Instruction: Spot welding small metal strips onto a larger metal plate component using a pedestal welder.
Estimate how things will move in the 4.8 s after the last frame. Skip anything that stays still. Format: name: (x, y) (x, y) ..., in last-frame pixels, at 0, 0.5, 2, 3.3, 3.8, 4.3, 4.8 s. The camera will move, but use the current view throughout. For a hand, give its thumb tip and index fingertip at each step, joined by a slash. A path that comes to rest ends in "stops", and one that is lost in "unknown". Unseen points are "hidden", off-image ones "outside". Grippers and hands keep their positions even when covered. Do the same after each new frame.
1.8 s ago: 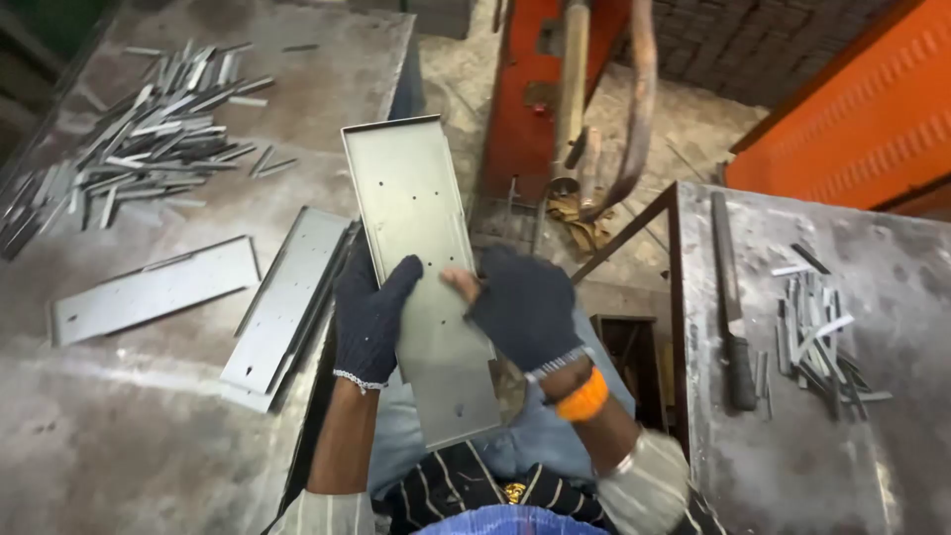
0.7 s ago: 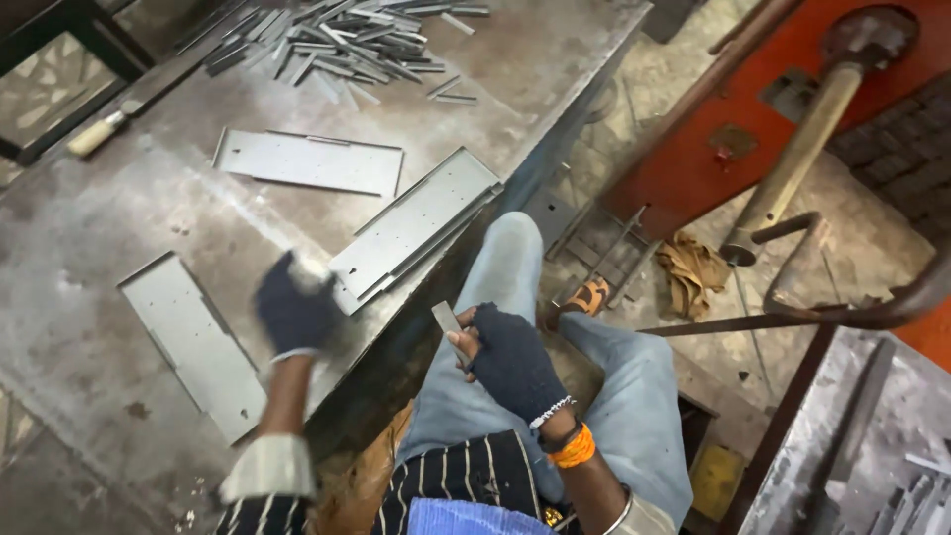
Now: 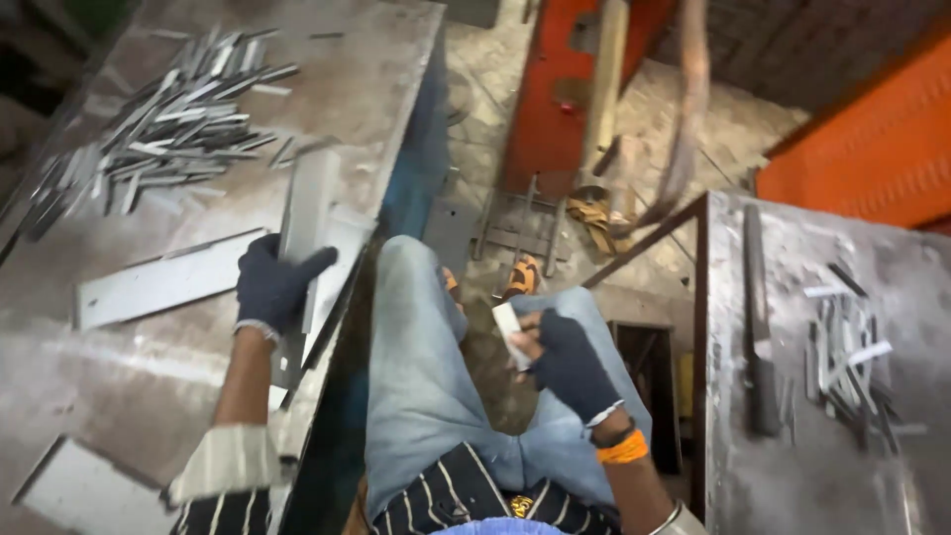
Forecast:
grey flanged metal plate: (302, 267) (546, 310) (593, 318) (634, 277) (619, 265) (640, 230) (633, 217)
small flat metal piece: (510, 331) (755, 361) (598, 298) hidden hidden hidden hidden
thin metal strip: hidden hidden (589, 316) (650, 230) (649, 228) (648, 226) (651, 218)
left hand: (332, 257)/(286, 248) (509, 272)/(508, 265) (551, 310)/(552, 291) (592, 247)/(594, 227) (583, 236)/(585, 218) (593, 187)/(599, 174) (595, 175)/(597, 165)
right hand: (515, 335)/(513, 335) (753, 369)/(754, 366) (592, 312)/(610, 297) (638, 255)/(664, 270) (625, 251)/(646, 257) (634, 264)/(651, 261) (635, 260)/(654, 268)

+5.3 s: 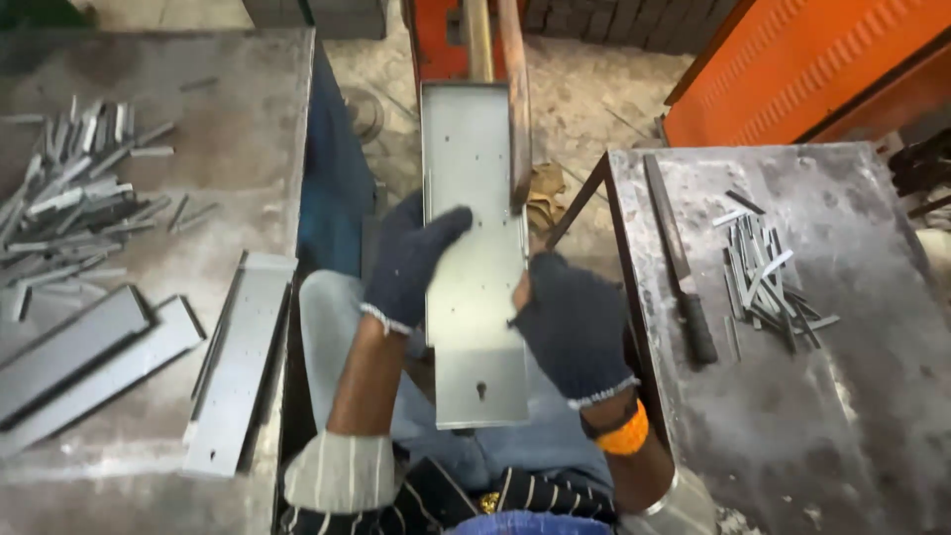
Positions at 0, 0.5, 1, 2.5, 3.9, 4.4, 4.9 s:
grey flanged metal plate: (475, 256) (294, 364) outside outside stops
grey flanged metal plate: (241, 363) (241, 363) (241, 363) (326, 267) (546, 317) (537, 317) (511, 312)
small flat metal piece: hidden hidden (256, 448) (380, 264) hidden (537, 286) hidden
left hand: (465, 216)/(467, 202) (308, 323)/(296, 307) outside (385, 320)/(274, 270) (510, 293)/(510, 279) (505, 308)/(500, 295) (480, 301)/(475, 287)
right hand: (524, 291)/(537, 292) (378, 318)/(398, 322) (269, 457)/(281, 443) (384, 283)/(390, 306) (683, 284)/(703, 302) (548, 294)/(552, 290) (537, 284)/(564, 257)

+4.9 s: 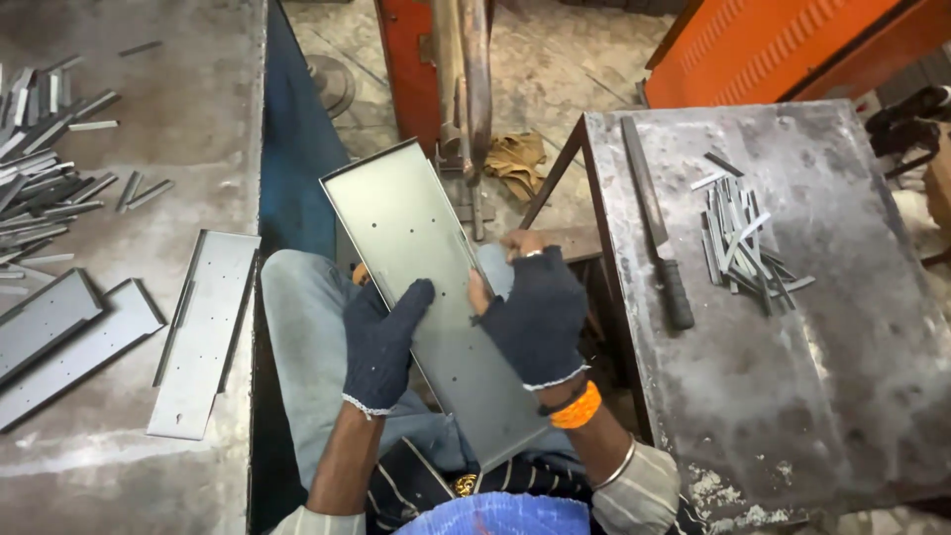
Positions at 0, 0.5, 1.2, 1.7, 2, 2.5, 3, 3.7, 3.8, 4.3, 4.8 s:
grey flanged metal plate: (437, 302) (441, 276) (423, 284) (406, 199) (408, 195) (396, 244) (166, 454) outside stops
grey flanged metal plate: (204, 333) (204, 333) (204, 333) (204, 333) (204, 333) (204, 333) (204, 333) (204, 333) (191, 334) (230, 372) (268, 320)
small flat metal piece: hidden hidden hidden hidden hidden hidden (262, 418) (275, 420) (282, 414) (313, 391) (404, 280)
thin metal strip: (478, 267) (489, 213) (480, 195) (474, 182) (478, 188) (474, 219) hidden hidden hidden hidden hidden
left hand: (423, 287)/(420, 272) (440, 261)/(423, 222) (429, 241)/(416, 204) (410, 161)/(405, 118) (413, 167)/(407, 132) (406, 219)/(397, 177) (160, 448)/(137, 437) (226, 374)/(137, 368) (245, 345)/(145, 332) (273, 366)/(178, 355) (246, 297)/(250, 283)
right hand: (477, 270)/(505, 240) (485, 252)/(502, 258) (469, 236)/(487, 243) (477, 230)/(489, 217) (475, 232)/(487, 225) (465, 262)/(484, 274) (283, 421)/(302, 407) (289, 418)/(305, 408) (298, 414)/(314, 405) (328, 387)/(340, 387) (419, 297)/(413, 281)

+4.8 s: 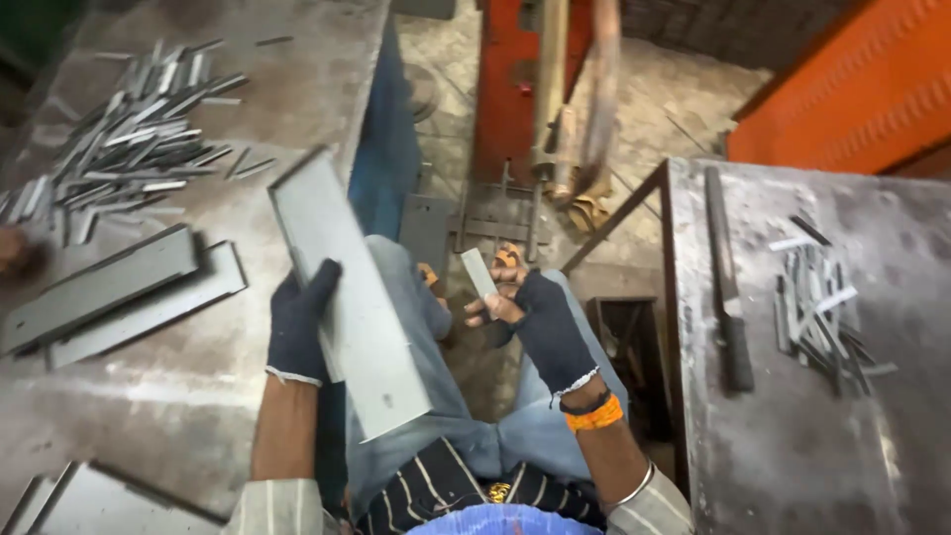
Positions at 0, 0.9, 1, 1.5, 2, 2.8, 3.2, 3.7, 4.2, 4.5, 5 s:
grey flanged metal plate: (349, 293) (679, 356) (679, 355) (684, 360) (651, 342) (586, 311) (572, 313) (567, 307) (576, 293) (594, 270) (595, 251)
small flat metal piece: (480, 278) hidden hidden hidden hidden hidden (544, 282) hidden hidden hidden hidden
thin metal strip: hidden hidden hidden hidden hidden (543, 292) (552, 276) (591, 284) (594, 257) (603, 227) (604, 210)
left hand: (331, 268)/(334, 256) (609, 306)/(606, 299) (604, 307)/(603, 300) (602, 312)/(603, 304) (572, 298)/(572, 293) (529, 301)/(536, 291) (529, 303)/(534, 294) (525, 300)/(529, 292) (543, 297)/(530, 273) (546, 256)/(540, 234) (544, 231)/(544, 212)
right hand: (492, 297)/(487, 280) (791, 309)/(811, 285) (775, 312)/(804, 284) (786, 335)/(793, 316) (779, 332)/(790, 331) (557, 316)/(571, 304) (561, 285)/(562, 279) (584, 295)/(610, 276) (590, 288)/(603, 244) (598, 261)/(610, 266) (591, 229)/(609, 236)

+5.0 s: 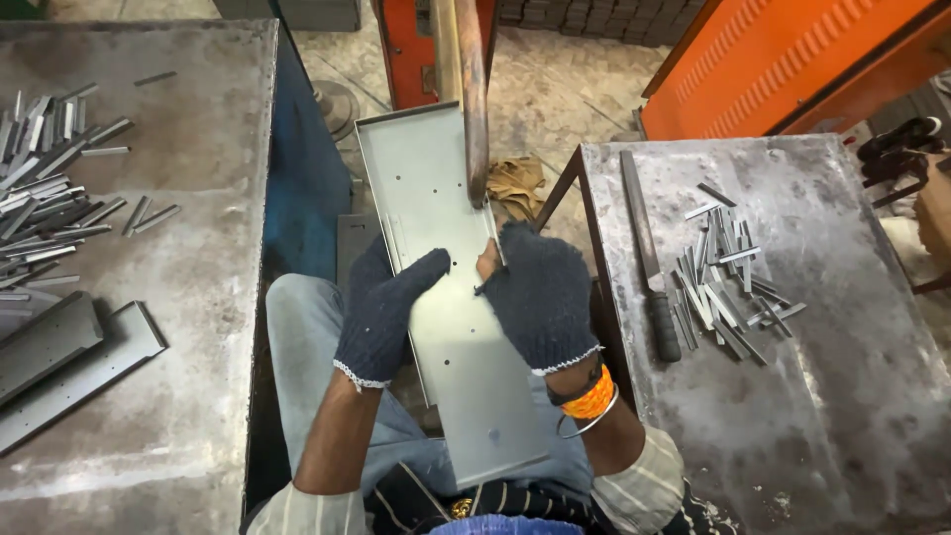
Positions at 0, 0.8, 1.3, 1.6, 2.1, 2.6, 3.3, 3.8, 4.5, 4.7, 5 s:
grey flanged metal plate: (452, 293) (426, 278) (411, 254) (401, 255) (362, 315) outside outside outside stops
grey flanged metal plate: (39, 342) (39, 342) (39, 342) (39, 342) (39, 342) (39, 342) (39, 342) outside outside outside outside
small flat metal piece: hidden hidden hidden hidden hidden (261, 471) (264, 486) (236, 436) (255, 427) (253, 422) (261, 414)
thin metal strip: (493, 230) (486, 225) (482, 223) (479, 224) (451, 248) hidden hidden hidden hidden hidden hidden
left hand: (438, 260)/(439, 240) (434, 232)/(435, 209) (418, 207)/(424, 191) (413, 205)/(418, 188) (386, 257)/(386, 238) outside outside (111, 400)/outside (99, 389)/(65, 344) (117, 379)/(7, 328) (92, 353)/(23, 366)
right hand: (484, 250)/(503, 255) (484, 257)/(502, 255) (482, 260)/(497, 261) (482, 262)/(497, 259) (438, 278)/(474, 300) (283, 474)/(304, 458) (280, 487)/(309, 465) (252, 431)/(257, 429) (266, 425)/(273, 423) (267, 419)/(277, 420) (272, 411)/(280, 412)

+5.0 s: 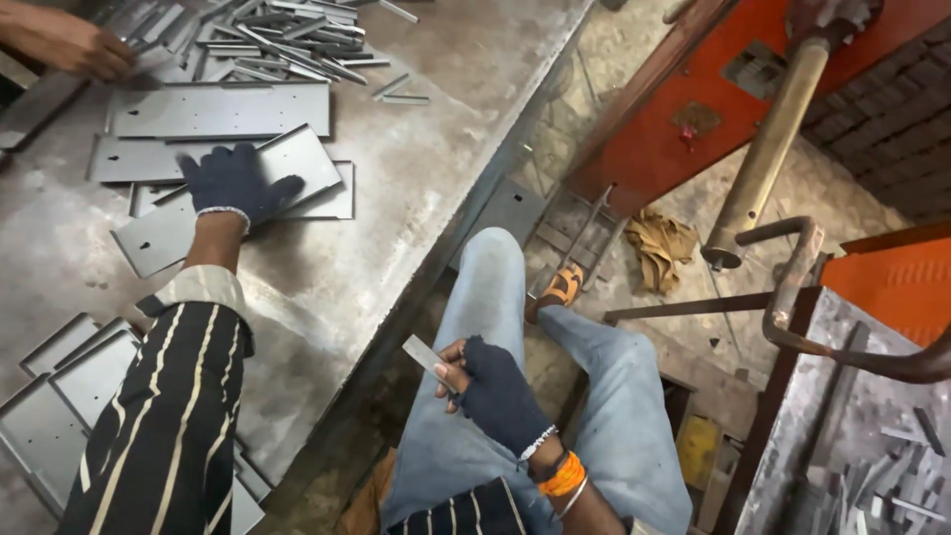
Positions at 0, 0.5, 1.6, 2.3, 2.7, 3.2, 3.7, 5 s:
grey flanged metal plate: (229, 201) (328, 286) (335, 267) (330, 271) (355, 280) hidden hidden (542, 344)
grey flanged metal plate: (220, 110) (220, 110) (220, 110) (258, 149) (334, 239) (349, 258) (356, 268) (746, 483)
grey flanged metal plate: (186, 160) (295, 229) (252, 290) hidden hidden hidden hidden hidden
small flat metal piece: (426, 358) (428, 360) (389, 272) (385, 273) (410, 270) (402, 260) (460, 229) hidden
left hand: (302, 184)/(247, 157) (392, 256)/(350, 243) (356, 228)/(325, 232) (295, 163)/(300, 162) (370, 240)/(367, 221) (347, 253)/(328, 231) (327, 205)/(324, 205) (751, 452)/(742, 435)
right hand: (441, 365)/(440, 367) (443, 367)/(443, 369) (387, 274)/(386, 278) (387, 275)/(396, 276) (392, 296)/(407, 280) (387, 274)/(401, 273) (465, 235)/(469, 237) outside

